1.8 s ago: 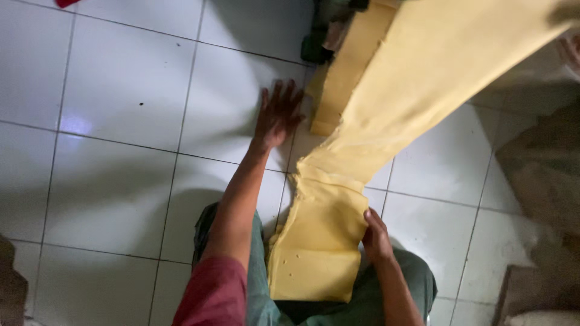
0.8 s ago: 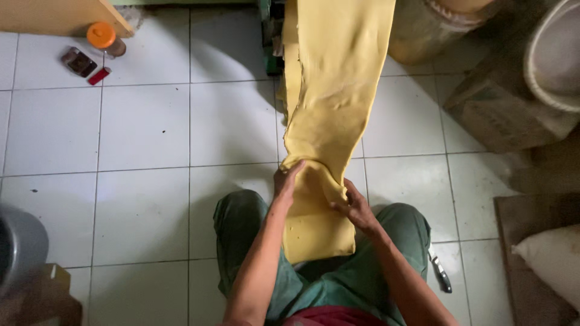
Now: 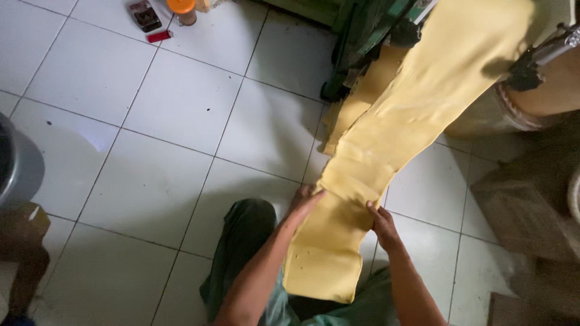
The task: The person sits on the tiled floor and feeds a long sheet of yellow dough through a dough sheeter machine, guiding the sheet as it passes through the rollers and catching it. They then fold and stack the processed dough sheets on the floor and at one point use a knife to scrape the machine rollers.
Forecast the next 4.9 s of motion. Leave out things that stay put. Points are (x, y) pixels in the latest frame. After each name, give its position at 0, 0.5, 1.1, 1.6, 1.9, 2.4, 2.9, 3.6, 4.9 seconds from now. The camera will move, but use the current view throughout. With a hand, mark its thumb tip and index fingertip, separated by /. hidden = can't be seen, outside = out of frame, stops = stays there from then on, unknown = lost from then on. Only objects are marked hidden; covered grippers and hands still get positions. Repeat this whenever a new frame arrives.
long yellow dough sheet: (385, 145) (395, 138) (389, 145) (387, 149) (392, 151) (377, 152) (372, 187) (376, 172) (387, 138)
left hand: (326, 190)/(318, 185) (349, 122)/(346, 99) (332, 159)/(325, 172) (319, 214)/(312, 226) (327, 247)/(329, 233) (302, 179)/(287, 169) (238, 111)/(206, 90) (285, 183)/(262, 168) (359, 108)/(353, 112)
right hand: (370, 200)/(361, 201) (417, 126)/(412, 115) (376, 179)/(372, 175) (377, 238)/(350, 233) (354, 259)/(354, 249) (368, 252)/(382, 238) (359, 271)/(365, 258) (349, 264)/(352, 261) (418, 116)/(427, 107)

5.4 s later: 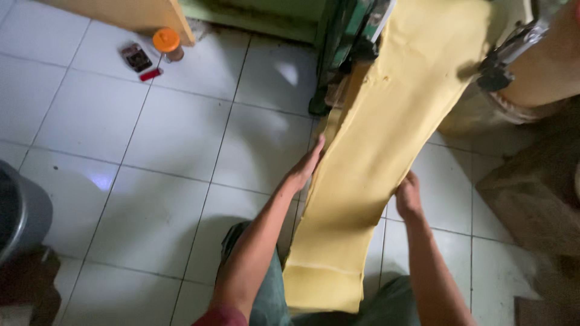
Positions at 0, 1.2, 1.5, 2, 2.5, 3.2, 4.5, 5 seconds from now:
long yellow dough sheet: (376, 149) (364, 150) (357, 149) (357, 148) (356, 154) (352, 173) (386, 148) (388, 154)
left hand: (323, 138)/(334, 148) (318, 212)/(315, 203) (310, 229)/(294, 216) (311, 245)/(302, 218) (317, 291)/(325, 249) (323, 299)/(324, 253) (331, 164)/(332, 155) (323, 164)/(323, 154)
right hand: (393, 165)/(388, 157) (349, 224)/(346, 227) (359, 248)/(356, 246) (346, 253)/(357, 245) (337, 266)/(368, 245) (333, 271)/(356, 251) (388, 191)/(383, 188) (385, 194)/(378, 191)

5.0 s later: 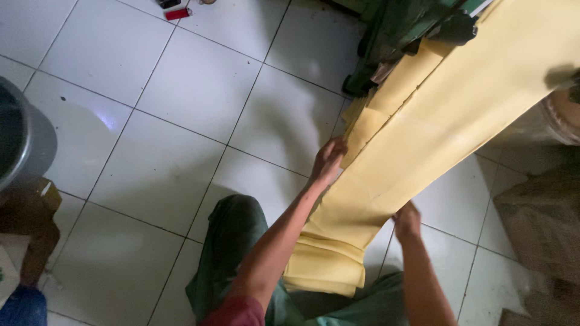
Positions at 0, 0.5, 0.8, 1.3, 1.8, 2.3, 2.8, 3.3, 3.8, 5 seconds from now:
long yellow dough sheet: (417, 149) (424, 131) (430, 131) (430, 142) (409, 143) (408, 135) (402, 143) (377, 170) (387, 161) (418, 136)
left hand: (346, 147)/(348, 136) (408, 69)/(403, 49) (417, 67)/(409, 56) (385, 114)/(380, 110) (347, 152)/(345, 149) (312, 213)/(310, 218) (316, 237)/(318, 226) (305, 203)/(298, 196) (314, 246)/(303, 229) (383, 88)/(376, 73)
right hand: (403, 190)/(395, 185) (492, 98)/(479, 88) (492, 93)/(483, 83) (454, 148)/(453, 139) (416, 178)/(413, 175) (356, 247)/(351, 244) (356, 261)/(353, 253) (365, 240)/(378, 234) (345, 260)/(354, 258) (465, 124)/(471, 111)

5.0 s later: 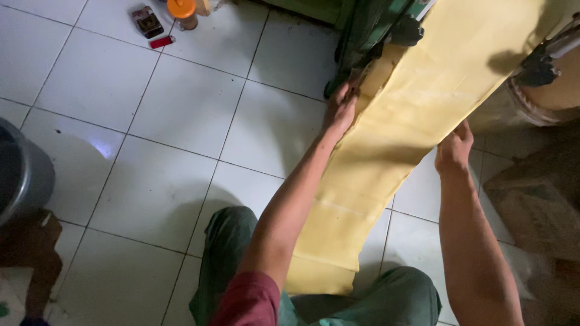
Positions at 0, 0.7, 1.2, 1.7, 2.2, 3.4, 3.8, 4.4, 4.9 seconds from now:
long yellow dough sheet: (399, 131) (396, 143) (381, 149) (388, 139) (381, 137) (392, 142) (391, 131) (397, 136) (393, 135)
left hand: (360, 90)/(352, 77) (346, 118)/(348, 131) (302, 222)/(297, 228) (316, 258)/(315, 247) (312, 221)/(295, 205) (315, 220)/(309, 206) (339, 124)/(338, 113) (372, 88)/(370, 92) (328, 147)/(329, 146)
right hand: (440, 116)/(444, 103) (426, 155)/(425, 147) (366, 238)/(357, 238) (340, 258)/(344, 262) (365, 243)/(373, 237) (362, 234)/(357, 236) (437, 157)/(432, 152) (419, 125)/(426, 107) (422, 186)/(417, 181)

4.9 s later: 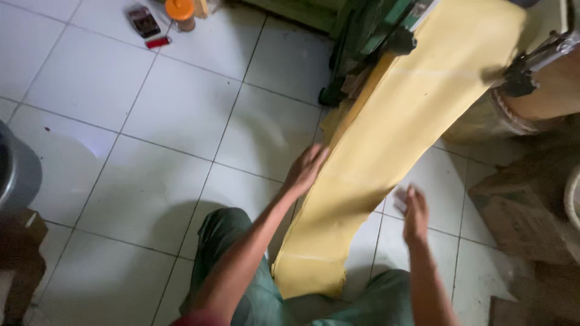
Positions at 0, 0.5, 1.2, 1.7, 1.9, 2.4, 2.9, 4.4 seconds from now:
long yellow dough sheet: (385, 140) (355, 172) (363, 181) (362, 189) (364, 182) (364, 168) (370, 148) (384, 126)
left hand: (323, 151)/(323, 150) (298, 252)/(289, 249) (308, 243)/(304, 233) (309, 239)/(301, 242) (299, 225)/(295, 245) (307, 245)/(307, 235) (308, 227)/(318, 212) (312, 234)/(314, 230)
right hand: (411, 191)/(407, 186) (333, 256)/(340, 256) (336, 251)/(339, 246) (338, 252)/(337, 266) (352, 248)/(340, 258) (348, 254)/(362, 245) (327, 240)/(331, 220) (335, 236)/(334, 232)

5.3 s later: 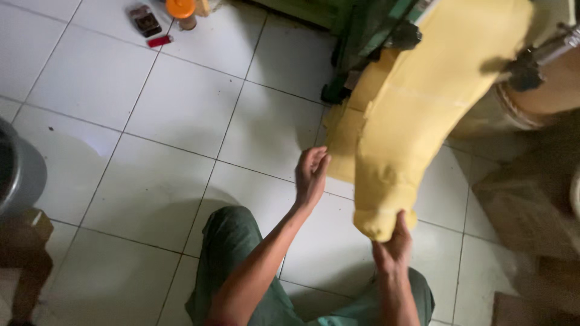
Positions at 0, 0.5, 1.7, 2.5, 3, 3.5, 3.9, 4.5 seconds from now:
long yellow dough sheet: (417, 109) (426, 120) (430, 84) (429, 60) (439, 56) (446, 48) (452, 40) (446, 28)
left hand: (332, 158)/(328, 151) (393, 105)/(390, 112) (378, 144)/(379, 132) (377, 108)/(374, 103) (393, 99)/(389, 83) (406, 93)/(403, 79) (416, 79)/(413, 74) (380, 123)/(372, 116)
right hand: (405, 214)/(392, 200) (429, 235)/(413, 216) (421, 157)/(410, 143) (420, 122)/(416, 118) (421, 117)/(417, 110) (429, 104)/(424, 99) (449, 88)/(443, 87) (411, 138)/(406, 129)

